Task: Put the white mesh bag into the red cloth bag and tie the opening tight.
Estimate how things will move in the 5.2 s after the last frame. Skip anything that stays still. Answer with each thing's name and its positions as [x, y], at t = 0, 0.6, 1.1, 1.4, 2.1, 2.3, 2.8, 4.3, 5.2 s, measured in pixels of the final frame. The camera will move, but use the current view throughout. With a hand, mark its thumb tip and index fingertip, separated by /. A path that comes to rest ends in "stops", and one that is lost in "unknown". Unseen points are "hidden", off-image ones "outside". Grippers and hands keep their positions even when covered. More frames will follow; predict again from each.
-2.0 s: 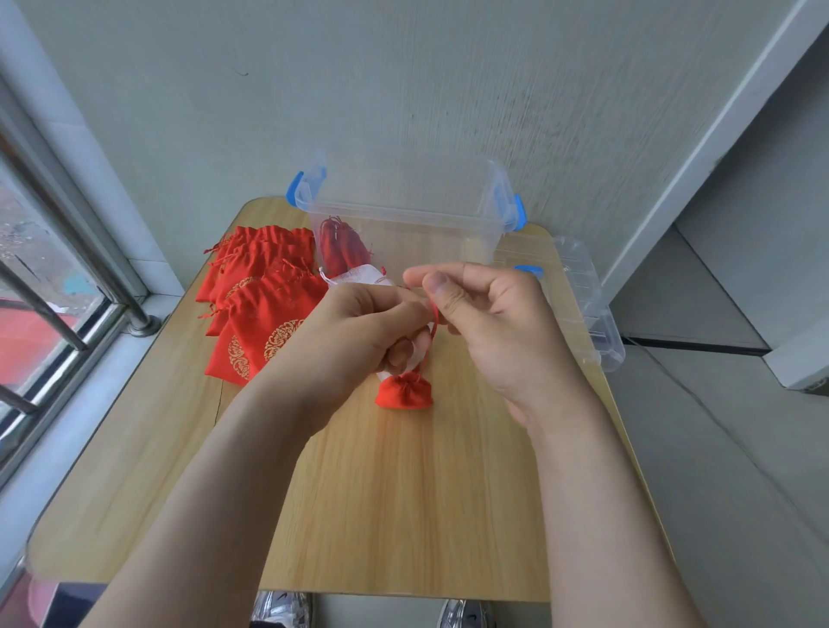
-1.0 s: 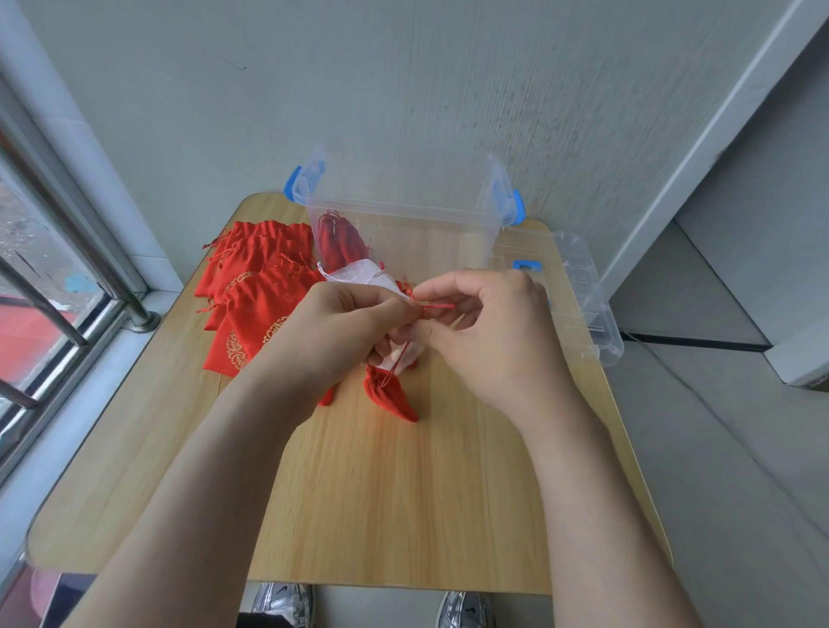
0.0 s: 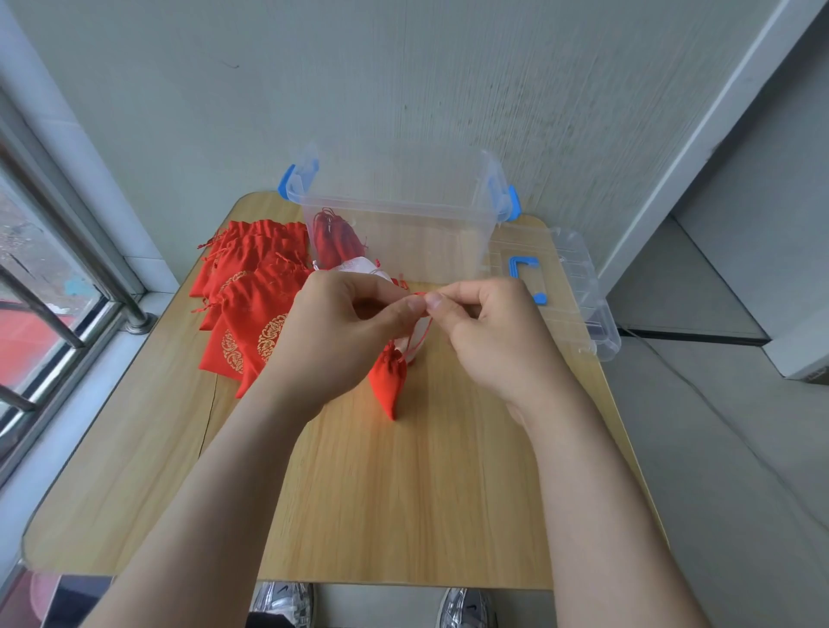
small red drawstring pouch: [387, 379] [413, 362] [408, 370] [412, 366] [417, 355] [427, 334] [413, 336] [405, 368] [386, 373]
left hand: [419, 299]/[420, 315] [351, 277]/[375, 292] [394, 320]/[395, 334] [391, 343]/[393, 349] [394, 318]/[395, 324] [388, 307]/[390, 316] [385, 300]/[376, 314] [408, 308]/[410, 322] [397, 320]/[395, 342]
right hand: [437, 296]/[419, 313] [467, 332]/[436, 331] [442, 315]/[448, 348] [455, 317]/[453, 342] [428, 298]/[434, 326] [439, 284]/[441, 310] [432, 284]/[437, 315] [433, 301]/[420, 315] [433, 303]/[425, 268]

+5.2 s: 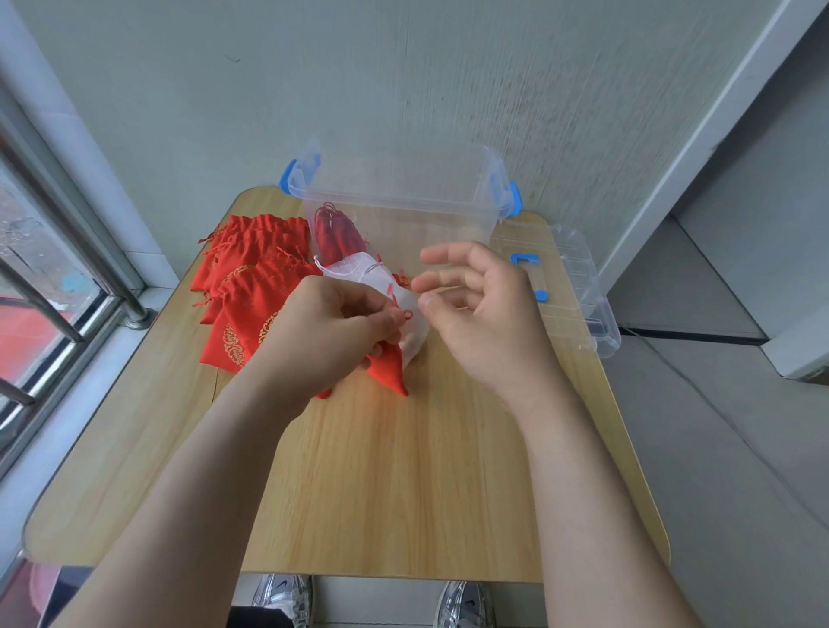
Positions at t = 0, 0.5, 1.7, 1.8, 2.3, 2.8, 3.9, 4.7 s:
small red drawstring pouch: [387, 366] [388, 362] [386, 348] [390, 336] [402, 342] [424, 350] [390, 352] [401, 343]
left hand: [399, 314]/[397, 336] [392, 311]/[397, 324] [391, 312]/[387, 297] [393, 309]/[392, 292] [404, 308]/[404, 295] [412, 307]/[415, 317] [373, 263]/[356, 311] [350, 270]/[355, 270]
right hand: [435, 297]/[427, 262] [404, 317]/[386, 303] [422, 321]/[399, 319] [424, 324]/[400, 320] [419, 307]/[410, 300] [427, 306]/[418, 301] [405, 330]/[412, 343] [422, 311]/[444, 335]

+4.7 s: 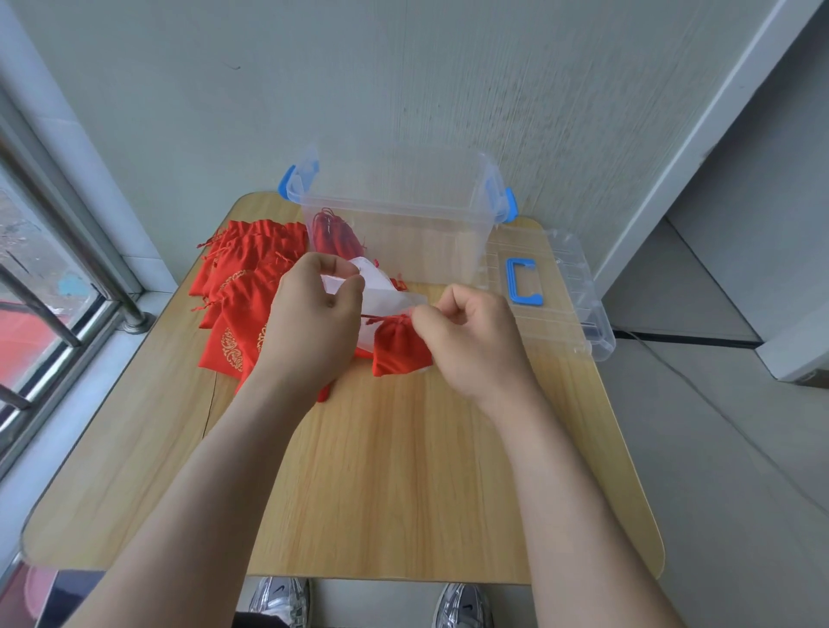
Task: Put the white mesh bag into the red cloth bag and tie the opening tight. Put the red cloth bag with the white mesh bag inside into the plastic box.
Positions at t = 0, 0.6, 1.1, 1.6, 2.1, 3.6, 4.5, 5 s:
small red drawstring pouch: [399, 347] [381, 346] [390, 162] [395, 211] [400, 251] stops
white mesh bag: [395, 304] [395, 304] [395, 304] [395, 304] [381, 314] [434, 336] [410, 337] [397, 337]
left hand: [348, 276]/[353, 276] [300, 254]/[329, 273] [350, 319]/[352, 301] [324, 323]/[345, 312] [334, 340]/[366, 318] [436, 287]/[437, 294] [418, 295]/[423, 325] [400, 265]/[410, 283]
right hand: [419, 316]/[441, 339] [384, 317]/[375, 312] [399, 163]/[395, 144] [347, 192]/[336, 202] [391, 369]/[410, 298] [433, 272]/[424, 281] [478, 250]/[456, 244] [452, 272]/[449, 277]

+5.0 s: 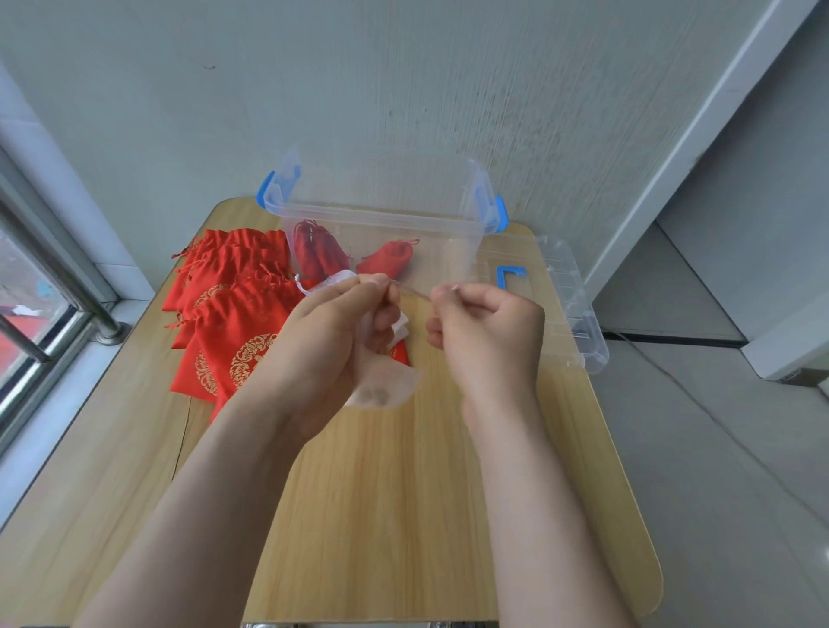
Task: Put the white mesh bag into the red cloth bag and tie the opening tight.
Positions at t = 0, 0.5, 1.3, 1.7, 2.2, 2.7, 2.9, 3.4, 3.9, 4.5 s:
white mesh bag: [381, 372] [367, 340] [375, 386] [379, 401] [374, 391] [371, 386] [369, 383] [367, 371] [378, 369] [372, 372]
left hand: [385, 284]/[396, 304] [395, 330]/[406, 346] [376, 304]/[385, 333] [381, 299]/[380, 327] [385, 302]/[391, 319] [391, 302]/[392, 316] [385, 308]/[388, 311] [387, 311]/[387, 302] [384, 313]/[402, 334] [377, 314]/[393, 333]
right hand: [440, 289]/[437, 294] [396, 305]/[390, 306] [391, 312]/[395, 317] [401, 307]/[402, 320] [404, 303]/[401, 300] [397, 302]/[392, 313] [398, 301]/[397, 318] [395, 310]/[400, 325] [405, 307]/[394, 315] [392, 317]/[387, 323]

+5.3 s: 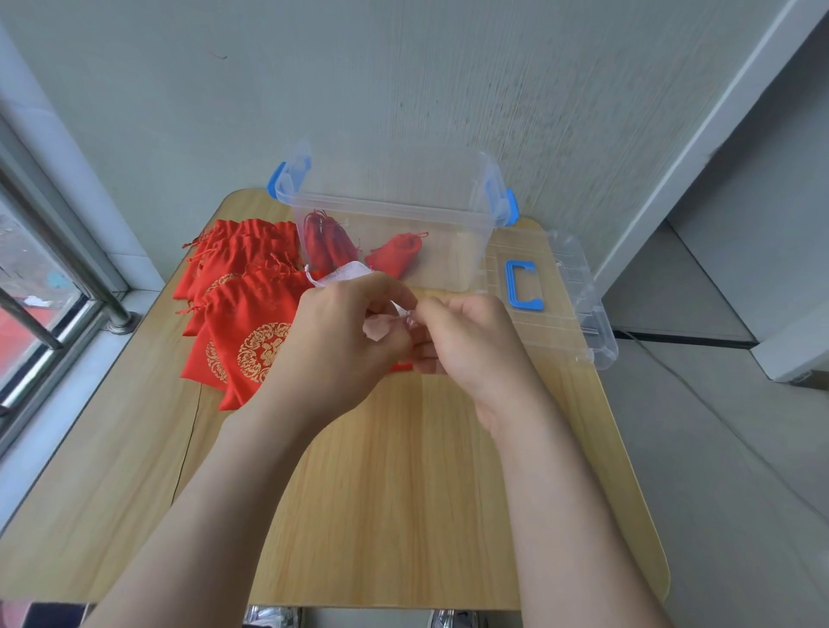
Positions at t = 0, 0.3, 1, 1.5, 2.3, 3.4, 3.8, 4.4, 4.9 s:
white mesh bag: [380, 328] [378, 324] [405, 321] [390, 354] [416, 212] [357, 234] stops
white mesh bag: [346, 273] [346, 273] [346, 273] [346, 273] [346, 273] [321, 280] [308, 270] [385, 295] [384, 347]
left hand: [400, 326]/[415, 309] [393, 316]/[417, 308] [393, 304]/[399, 309] [369, 291]/[379, 314] [360, 330]/[341, 281] [344, 339]/[366, 339] [336, 301]/[334, 291] [360, 247]/[388, 266] [348, 248]/[389, 263]
right hand: [420, 315]/[404, 342] [423, 303]/[412, 337] [438, 284]/[424, 291] [426, 292]/[435, 269] [435, 211]/[434, 179] [379, 299]/[384, 290] [398, 297]/[394, 284] [438, 315]/[439, 278] [402, 344]/[388, 334]

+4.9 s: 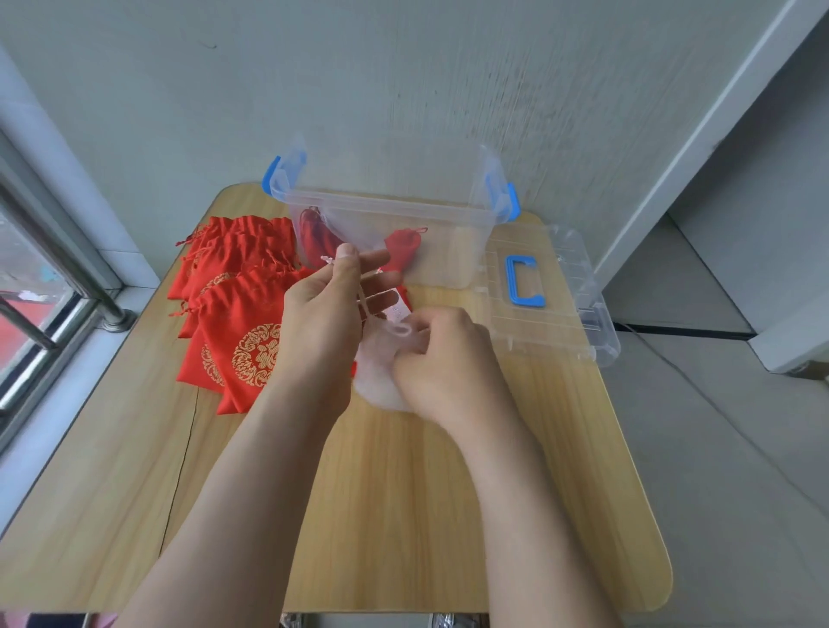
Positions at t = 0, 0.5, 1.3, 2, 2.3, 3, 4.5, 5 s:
white mesh bag: [386, 363] [393, 380] [411, 378] [401, 389] [396, 361] [401, 369] [374, 357] [373, 348]
left hand: [346, 248]/[388, 263] [399, 251]/[429, 278] [412, 322]/[440, 317] [410, 285]/[408, 314] [398, 286]/[406, 307] [415, 303]/[426, 316] [398, 293]/[396, 286] [400, 291]/[376, 290]
right hand: [402, 347]/[388, 336] [404, 292]/[389, 317] [453, 277]/[435, 297] [468, 282]/[448, 279] [455, 312]/[456, 347] [462, 257]/[425, 290] [407, 293]/[411, 311] [410, 292]/[419, 277]

